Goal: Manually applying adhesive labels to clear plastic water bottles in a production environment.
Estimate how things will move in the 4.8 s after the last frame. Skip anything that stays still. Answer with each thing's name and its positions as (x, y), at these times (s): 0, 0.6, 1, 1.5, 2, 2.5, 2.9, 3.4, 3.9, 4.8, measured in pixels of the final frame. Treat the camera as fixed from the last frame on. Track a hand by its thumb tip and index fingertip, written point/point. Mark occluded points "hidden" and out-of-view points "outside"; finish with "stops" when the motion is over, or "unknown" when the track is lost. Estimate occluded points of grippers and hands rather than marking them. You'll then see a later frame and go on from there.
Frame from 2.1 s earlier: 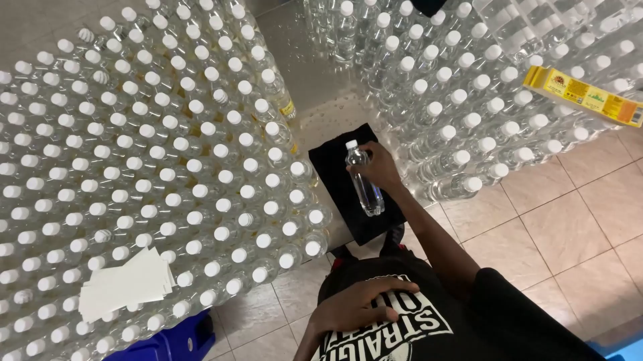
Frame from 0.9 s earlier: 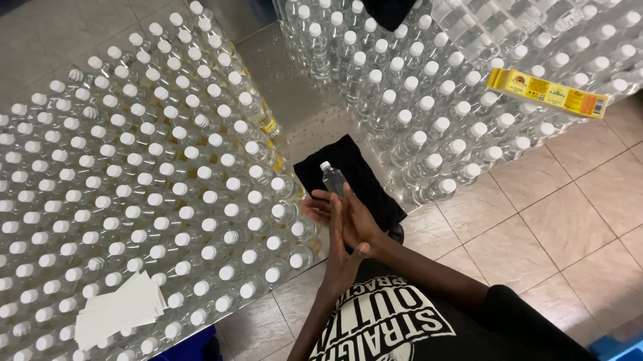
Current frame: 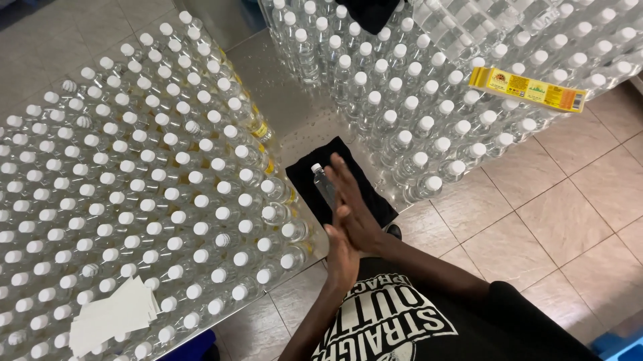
yellow adhesive label: (532, 89) (532, 89) (532, 89) (532, 89) (541, 90) (385, 185) (381, 193) (389, 213) (392, 213) (376, 214)
left hand: (322, 219)/(342, 187) (417, 238)/(384, 182) (383, 204)/(344, 170) (356, 217)/(350, 191) (366, 217)/(356, 197) (367, 191)/(356, 174) (368, 197)/(362, 189) (372, 201)/(369, 197) (372, 203)/(375, 190) (373, 209)/(355, 186)
right hand: (344, 210)/(326, 165) (418, 206)/(355, 171) (406, 191)/(372, 188) (523, 106)/(516, 88) (539, 91)/(529, 87) (399, 184)/(396, 169) (375, 203)/(377, 180) (376, 203)/(377, 189) (393, 194)/(390, 191) (390, 202)/(385, 199)

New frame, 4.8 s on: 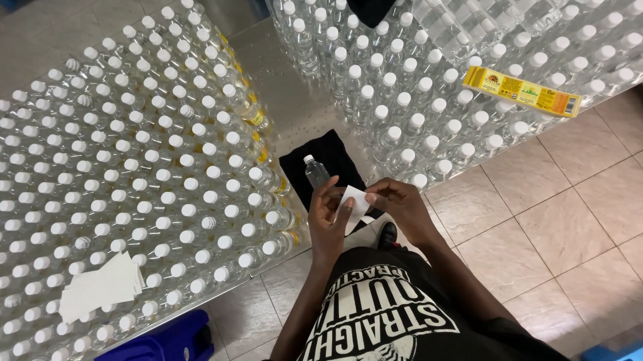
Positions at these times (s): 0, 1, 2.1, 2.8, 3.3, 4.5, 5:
yellow adhesive label: (354, 206) (343, 199) (333, 191) (323, 167) (321, 167) (326, 192) (328, 192)
white label backing strip: hidden hidden (85, 298) (93, 287) stops
left hand: (350, 201)/(334, 177) (330, 198)/(346, 188) (33, 324)/(22, 317) (316, 196)/(302, 172) (313, 174)/(307, 166) (318, 195)/(313, 190) (318, 196)/(314, 186)
right hand: (369, 195)/(365, 192) (342, 207)/(339, 199) (364, 182)/(361, 172) (354, 164)/(346, 159) (364, 184)/(352, 187) (415, 303)/(362, 291) (471, 341)/(412, 360)

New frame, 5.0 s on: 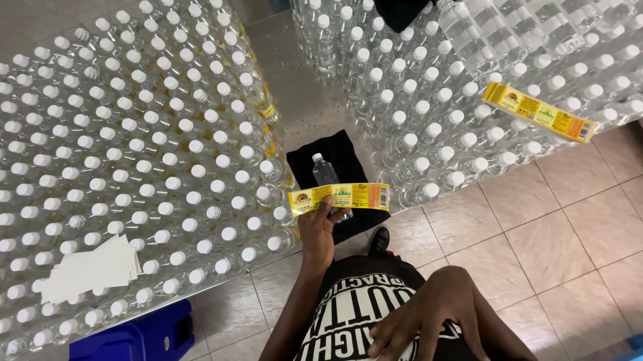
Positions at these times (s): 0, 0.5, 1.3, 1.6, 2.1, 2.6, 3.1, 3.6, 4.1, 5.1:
left hand: (328, 200)/(323, 189) (330, 201)/(324, 190) (336, 202)/(330, 195) (333, 206)/(329, 201) stops
right hand: (482, 359)/outside (444, 333)/(412, 338) (365, 192)/(366, 192) (362, 194)/(364, 194) (360, 197)/(360, 196) (359, 198)/(360, 198) (360, 197)/(361, 198) (360, 194)/(363, 195) (360, 193)/(362, 195) (352, 194)/(356, 192)

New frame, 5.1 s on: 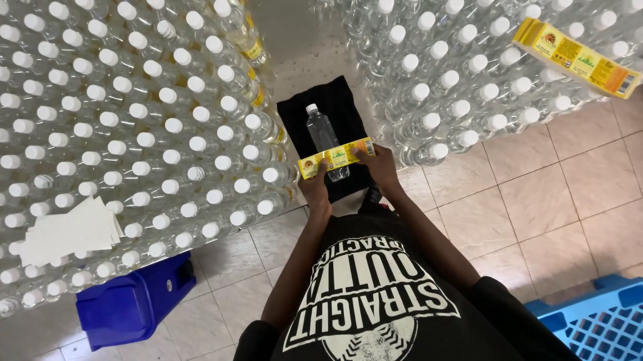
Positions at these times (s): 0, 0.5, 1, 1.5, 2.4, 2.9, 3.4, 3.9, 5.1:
clear plastic water bottle: (325, 139) (325, 139) (325, 139) (325, 139) (332, 139) (326, 158) (310, 158) (317, 166) (397, 155)
yellow adhesive label: (337, 157) (332, 159) (332, 159) (332, 159) (336, 159) (361, 168) (344, 162) (342, 184) (358, 162)
left hand: (327, 157)/(320, 160) (324, 157)/(313, 162) (324, 157)/(312, 162) (323, 157)/(312, 161) (333, 159)/(322, 161) (321, 157)/(291, 131) (316, 143)/(290, 135) (331, 159)/(307, 140) (371, 167)/(354, 141)
right hand: (350, 151)/(355, 149) (347, 152)/(351, 151) (347, 153)/(350, 150) (347, 153)/(351, 149) (341, 153)/(347, 153) (353, 188)/(362, 139) (333, 193)/(347, 153) (342, 182)/(337, 151) (368, 170)/(400, 138)

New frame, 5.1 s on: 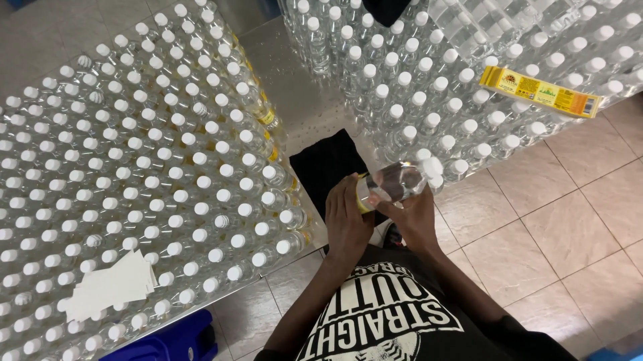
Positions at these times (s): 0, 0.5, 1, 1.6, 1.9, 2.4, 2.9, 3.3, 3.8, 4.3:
clear plastic water bottle: (395, 183) (367, 194) (291, 122) (266, 121) stops
clear plastic water bottle: hidden hidden hidden hidden (309, 41) (305, 79) (332, 167) (337, 185) (343, 185) (343, 185)
yellow adhesive label: (363, 196) (360, 221) (293, 137) (273, 133) stops
left hand: (374, 198)/(355, 177) (381, 232)/(360, 206) (351, 266)/(345, 233) (333, 251)/(335, 230) (330, 252)/(332, 230) (330, 259)/(335, 245) (353, 272)/(344, 282) (354, 269)/(341, 278) (348, 217)/(347, 216) (373, 214)/(367, 201)
right hand: (371, 199)/(396, 170) (362, 221)/(357, 181) (282, 135)/(289, 104) (273, 133)/(269, 109) (306, 67)/(301, 35) (299, 78)/(304, 56) (324, 150)/(338, 137) (322, 174)/(334, 161) (359, 156)/(362, 141) (528, 101)/(524, 84)

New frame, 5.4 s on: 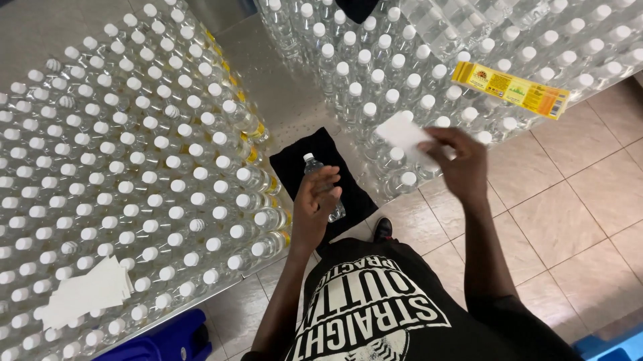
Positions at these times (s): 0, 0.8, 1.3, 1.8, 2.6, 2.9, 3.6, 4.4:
yellow adhesive label: (407, 136) (345, 200) (350, 199) (352, 188) (342, 189) (335, 200) (319, 205) (357, 164)
white label backing strip: hidden hidden hidden hidden hidden hidden (286, 212) (81, 296)
left hand: (339, 189)/(331, 169) (322, 196)/(318, 189) (331, 194)/(329, 185) (316, 189)/(311, 176) (309, 204)/(302, 187) (316, 225)/(325, 194) (273, 206)/(288, 195) (31, 324)/(31, 305)
right hand: (421, 147)/(427, 135) (326, 204)/(328, 185) (338, 199)/(343, 184) (375, 180)/(371, 180) (359, 185)/(353, 183) (337, 203)/(335, 198) (319, 209)/(315, 202) (346, 183)/(348, 185)

